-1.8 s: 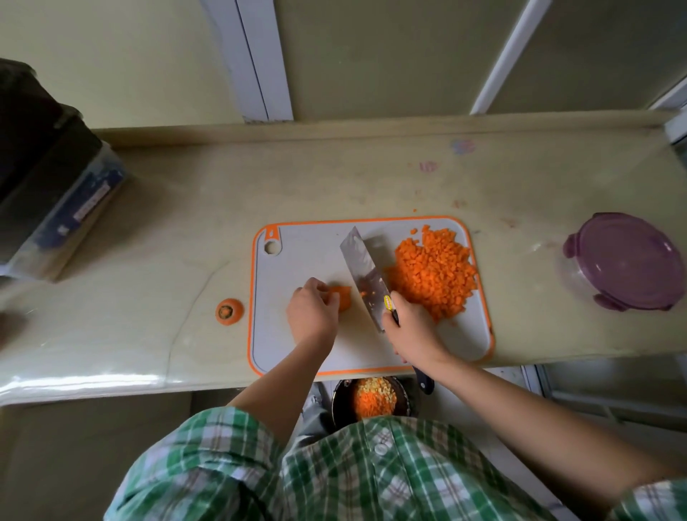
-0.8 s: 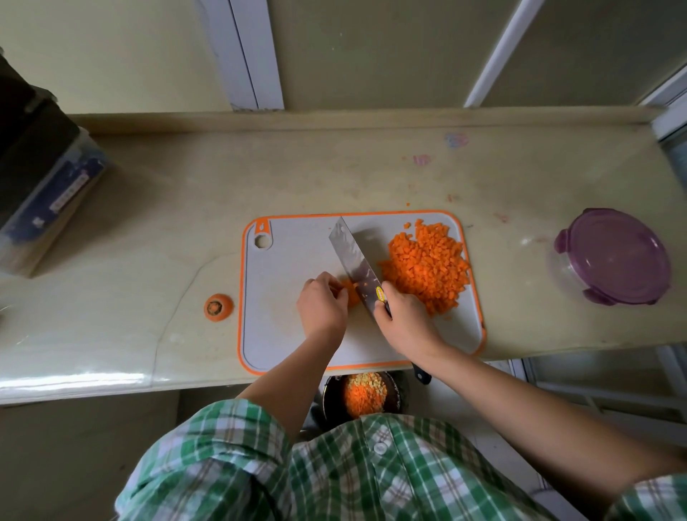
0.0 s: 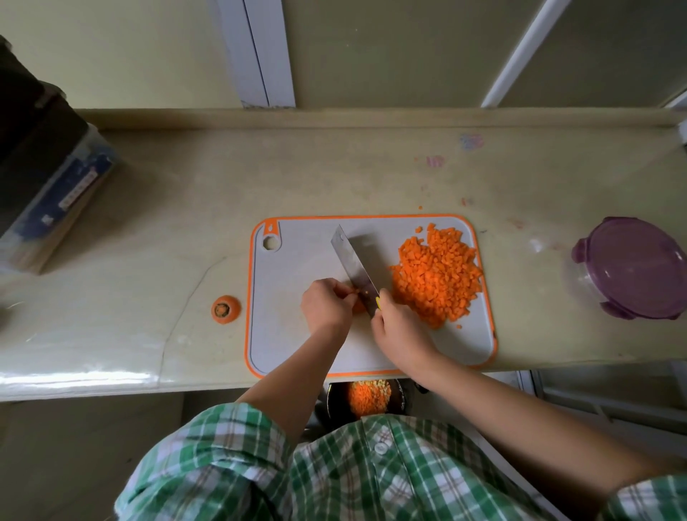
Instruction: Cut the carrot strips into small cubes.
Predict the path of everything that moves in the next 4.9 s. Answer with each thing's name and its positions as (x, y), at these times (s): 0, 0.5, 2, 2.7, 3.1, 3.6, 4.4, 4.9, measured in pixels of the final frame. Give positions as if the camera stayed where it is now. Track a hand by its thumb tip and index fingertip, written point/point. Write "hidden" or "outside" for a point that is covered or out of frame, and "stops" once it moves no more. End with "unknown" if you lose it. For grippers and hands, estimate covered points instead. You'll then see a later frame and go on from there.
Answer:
cleaver with black handle: (366, 288) (368, 289) (359, 291) (401, 265) (409, 276) (403, 281) (402, 292) (400, 292)
left hand: (355, 297)/(355, 295) (349, 295)/(349, 295) (343, 300)/(346, 299) (344, 297)/(356, 274) (348, 301)/(363, 293) (364, 301)/(365, 275) (360, 310)/(363, 300) (363, 303)/(369, 292)
right hand: (380, 309)/(378, 298) (381, 307)/(382, 307) (372, 310)/(373, 307) (406, 284)/(403, 289) (413, 293)/(413, 297) (409, 299)/(408, 303) (410, 307)/(413, 312) (409, 307)/(411, 314)

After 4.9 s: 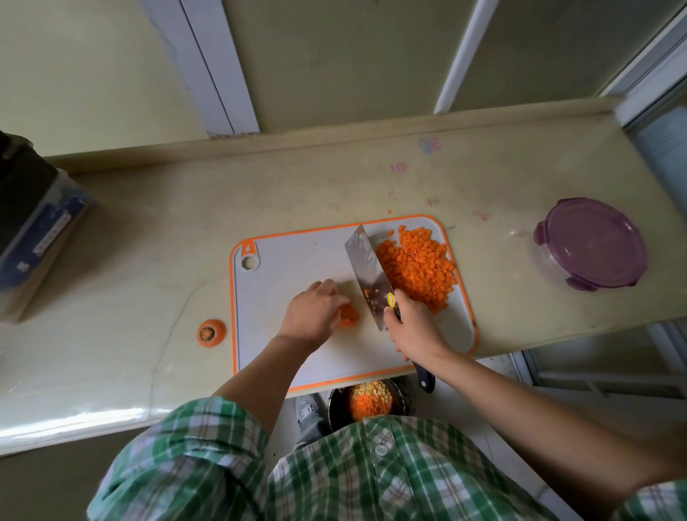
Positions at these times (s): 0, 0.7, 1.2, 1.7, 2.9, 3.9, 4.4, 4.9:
cleaver with black handle: (379, 293) (379, 291) (379, 287) (365, 281) (372, 263) (375, 283) (374, 288) (373, 294)
left hand: (344, 309)/(350, 298) (342, 304)/(344, 295) (350, 300)/(341, 296) (338, 290)/(333, 296) (339, 288)/(335, 297) (340, 308)/(340, 305) (354, 321)/(344, 302) (342, 325)/(342, 315)
right hand: (388, 306)/(392, 313) (389, 302)/(390, 305) (388, 299)/(390, 303) (373, 297)/(376, 302) (376, 279)/(379, 282) (385, 297)/(388, 304) (384, 302)/(388, 309) (384, 309)/(388, 316)

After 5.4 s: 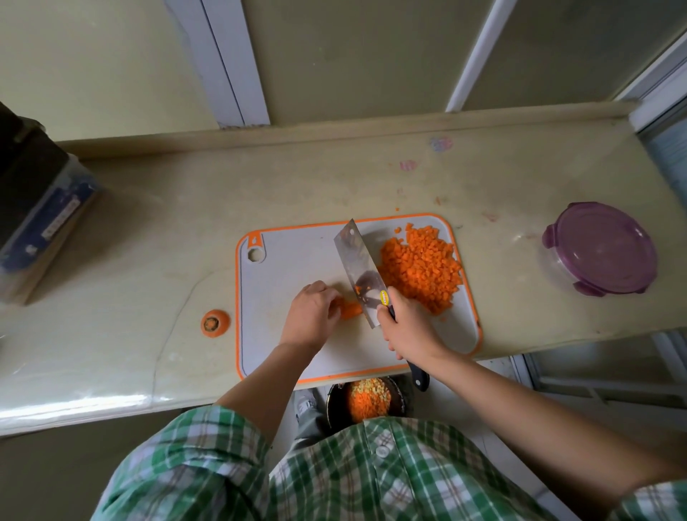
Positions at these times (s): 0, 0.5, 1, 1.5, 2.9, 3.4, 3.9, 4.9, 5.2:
cleaver with black handle: (372, 290) (366, 297) (384, 287) (368, 296) (374, 261) (382, 282) (374, 286) (365, 292) (362, 297)
left hand: (333, 309)/(338, 304) (313, 293)/(314, 292) (336, 287)/(340, 283) (335, 292)/(336, 291) (338, 291)/(343, 288) (357, 315)/(347, 287) (356, 311)/(345, 294) (354, 316)/(342, 304) (347, 316)/(345, 311)
right hand: (381, 305)/(384, 310) (376, 310)/(376, 315) (391, 303)/(392, 308) (375, 309)/(375, 313) (375, 276)/(375, 281) (388, 297)/(389, 299) (383, 299)/(385, 302) (376, 307)/(375, 301) (372, 313)/(372, 310)

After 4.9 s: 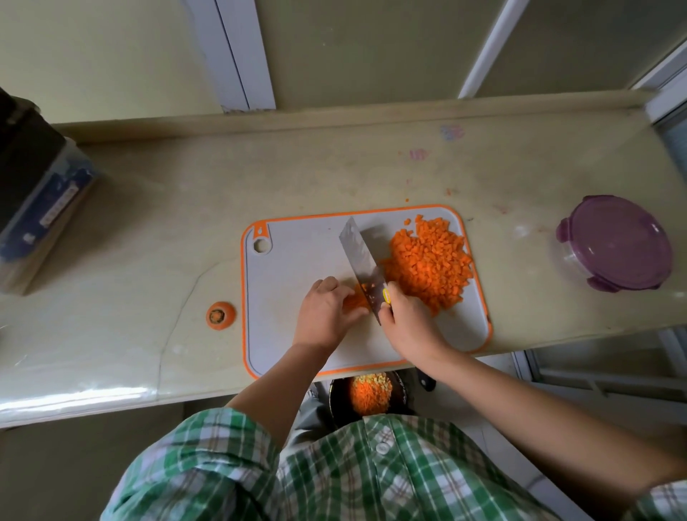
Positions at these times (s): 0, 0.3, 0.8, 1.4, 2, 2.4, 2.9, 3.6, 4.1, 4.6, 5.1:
cleaver with black handle: (375, 286) (371, 290) (375, 283) (363, 292) (370, 287) (358, 290) (367, 287) (354, 291) (355, 297) (360, 287) (344, 304)
bunch of carrot strips: (355, 300) (357, 301) (357, 299) (353, 301) (351, 302) (348, 300) (349, 302) (345, 301) (343, 306) (342, 301) (360, 293)
left hand: (363, 310)/(350, 297) (355, 309)/(354, 305) (361, 314)/(355, 300) (351, 313)/(351, 309) (347, 312)/(344, 303) (343, 308)/(342, 307) (341, 312)/(340, 307) (339, 306)/(341, 306) (334, 307)/(337, 308) (338, 306)/(334, 307) (309, 309)/(307, 304)
right hand: (386, 301)/(385, 295) (382, 307)/(382, 304) (385, 298)/(386, 295) (374, 310)/(374, 303) (381, 301)/(381, 299) (369, 311)/(369, 303) (379, 302)/(378, 301) (366, 310)/(366, 300) (367, 314)/(366, 308) (369, 303)/(370, 300) (356, 321)/(356, 318)

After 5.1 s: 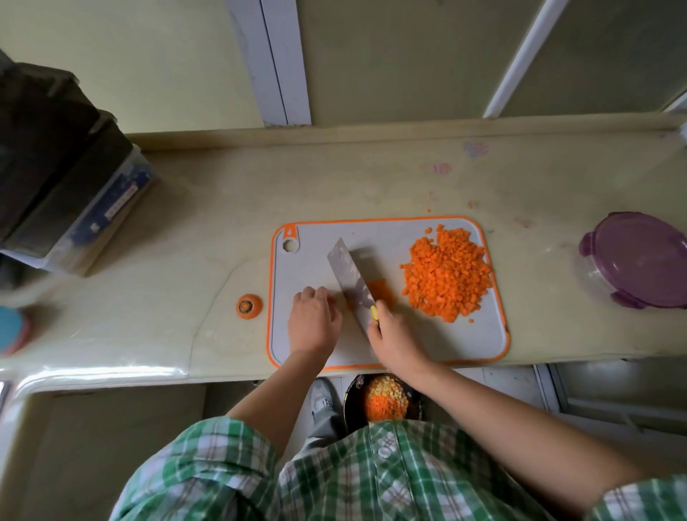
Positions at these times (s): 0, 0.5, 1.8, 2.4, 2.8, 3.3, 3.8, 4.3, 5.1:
cleaver with black handle: (363, 303) (411, 297) (419, 284) (433, 273) (426, 273) (442, 249) (479, 270) (499, 272) (502, 274)
left hand: (330, 305)/(328, 301) (318, 298)/(322, 290) (345, 289)/(356, 288) (408, 275)/(422, 285) (392, 274)/(407, 282) (419, 259)/(421, 276) (461, 270)/(455, 245) (483, 279)/(478, 252) (458, 288)/(449, 254)
right hand: (373, 319)/(374, 317) (415, 310)/(416, 315) (417, 297)/(424, 304) (442, 274)/(422, 242) (431, 267)/(432, 243) (415, 249)/(406, 242) (458, 259)/(444, 249) (475, 259)/(463, 253) (488, 260)/(474, 254)

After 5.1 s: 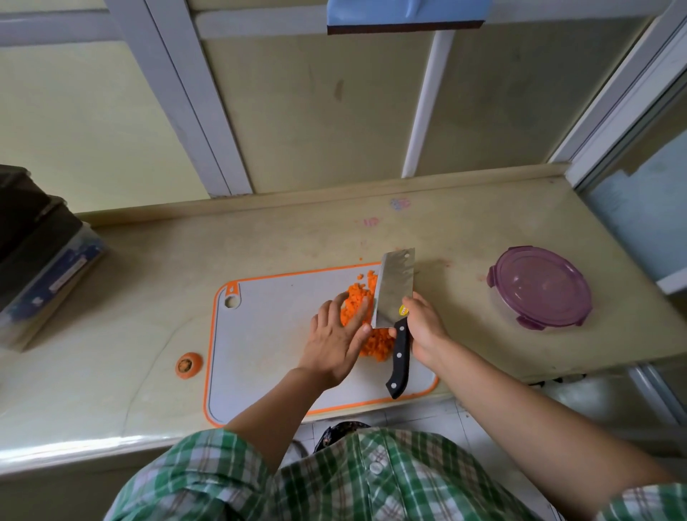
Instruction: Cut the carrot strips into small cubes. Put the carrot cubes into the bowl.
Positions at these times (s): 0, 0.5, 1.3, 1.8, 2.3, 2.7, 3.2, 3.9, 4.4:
cleaver with black handle: (396, 308) (396, 304) (344, 315) (338, 316) (278, 330) (127, 365) (122, 358) (135, 363) (135, 363)
bowl with purple lid: (540, 288) (540, 288) (540, 288) (540, 288) (540, 288) (540, 288) (540, 288) (540, 288) (497, 273)
left hand: (369, 325)/(367, 295) (363, 314)/(363, 311) (326, 316)/(342, 316) (321, 315)/(339, 313) (266, 333)/(280, 331) (138, 371)/(131, 355) (141, 373)/(119, 365) (400, 295)/(409, 291) (463, 289)/(443, 282)
right hand: (404, 298)/(392, 293) (403, 294)/(391, 296) (380, 329)/(369, 295) (370, 325)/(357, 298) (322, 329)/(316, 317) (242, 363)/(232, 345) (243, 364)/(234, 341) (495, 298)/(482, 317) (512, 299)/(509, 305)

